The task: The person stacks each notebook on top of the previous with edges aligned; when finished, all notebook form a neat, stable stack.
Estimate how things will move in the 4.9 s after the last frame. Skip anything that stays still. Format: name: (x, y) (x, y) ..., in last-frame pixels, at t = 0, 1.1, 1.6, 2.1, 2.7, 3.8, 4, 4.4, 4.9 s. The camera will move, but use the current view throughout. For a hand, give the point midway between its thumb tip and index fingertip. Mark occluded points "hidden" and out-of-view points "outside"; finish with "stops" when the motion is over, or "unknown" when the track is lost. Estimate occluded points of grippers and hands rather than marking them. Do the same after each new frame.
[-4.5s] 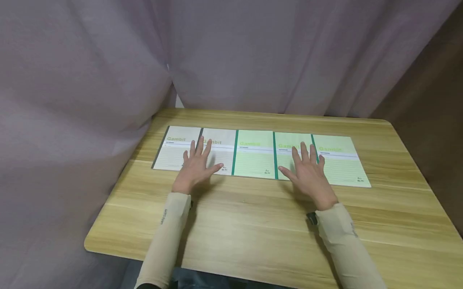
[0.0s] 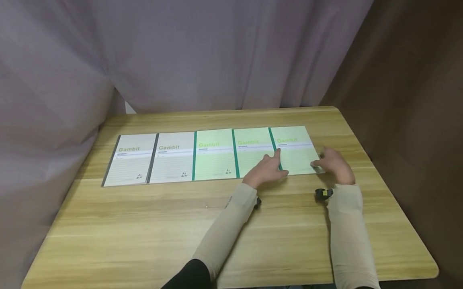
green Gambit notebook: (296, 149) (299, 150) (299, 151) (301, 152) (296, 147) (269, 144) (261, 145) (251, 145) (238, 144)
left hand: (291, 160) (293, 156) (291, 159) (290, 160) (284, 155) (255, 152) (248, 153) (239, 154) (227, 153)
right hand: (322, 163) (325, 166) (327, 167) (329, 167) (328, 158) (297, 157) (290, 156) (279, 157) (266, 155)

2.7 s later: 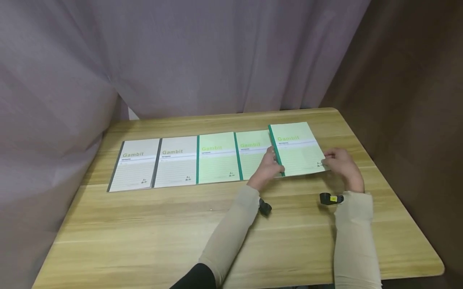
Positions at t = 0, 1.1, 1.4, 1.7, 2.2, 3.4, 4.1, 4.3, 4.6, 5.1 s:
green Gambit notebook: (298, 149) (271, 146) (264, 146) (253, 147) (242, 147) (217, 153) stops
left hand: (286, 156) (258, 154) (251, 155) (241, 156) (230, 156) (208, 160) (206, 161) (207, 163) stops
right hand: (330, 158) (299, 158) (292, 157) (281, 158) (269, 157) (246, 163) stops

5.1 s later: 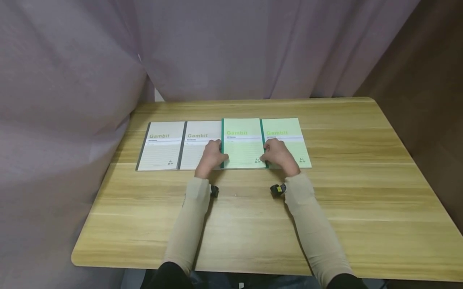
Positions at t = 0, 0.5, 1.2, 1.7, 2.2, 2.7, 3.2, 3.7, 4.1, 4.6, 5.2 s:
green Gambit notebook: (284, 142) (284, 142) (284, 142) (284, 142) (284, 142) (288, 142) (291, 142) (294, 143) stops
left hand: (232, 153) (233, 153) (241, 144) (260, 144) (274, 148) (275, 157) (281, 152) (282, 152) (275, 144) (282, 149) (279, 148)
right hand: (270, 156) (271, 152) (288, 144) (298, 144) (306, 144) (313, 145) (321, 150) (322, 154) (322, 156) (323, 153) (324, 152)

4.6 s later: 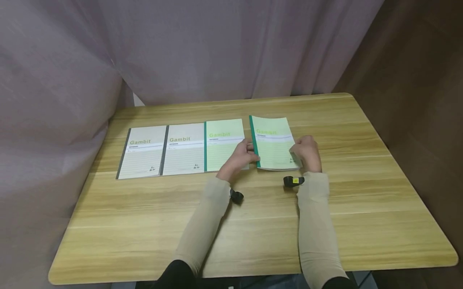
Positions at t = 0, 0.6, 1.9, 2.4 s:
green Gambit notebook: (275, 143) (274, 140) (266, 134) (251, 134)
left hand: (264, 148) (262, 147) (251, 140) (237, 141)
right hand: (304, 151) (304, 149) (293, 143) (278, 143)

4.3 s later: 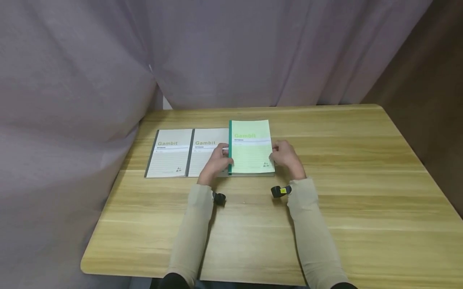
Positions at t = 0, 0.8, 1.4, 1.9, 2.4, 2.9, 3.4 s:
left hand: (239, 153) (239, 155) (239, 159) (239, 160) (239, 159) (233, 151) (224, 149)
right hand: (279, 155) (278, 158) (277, 157) (277, 157) (276, 157) (268, 145) (252, 142)

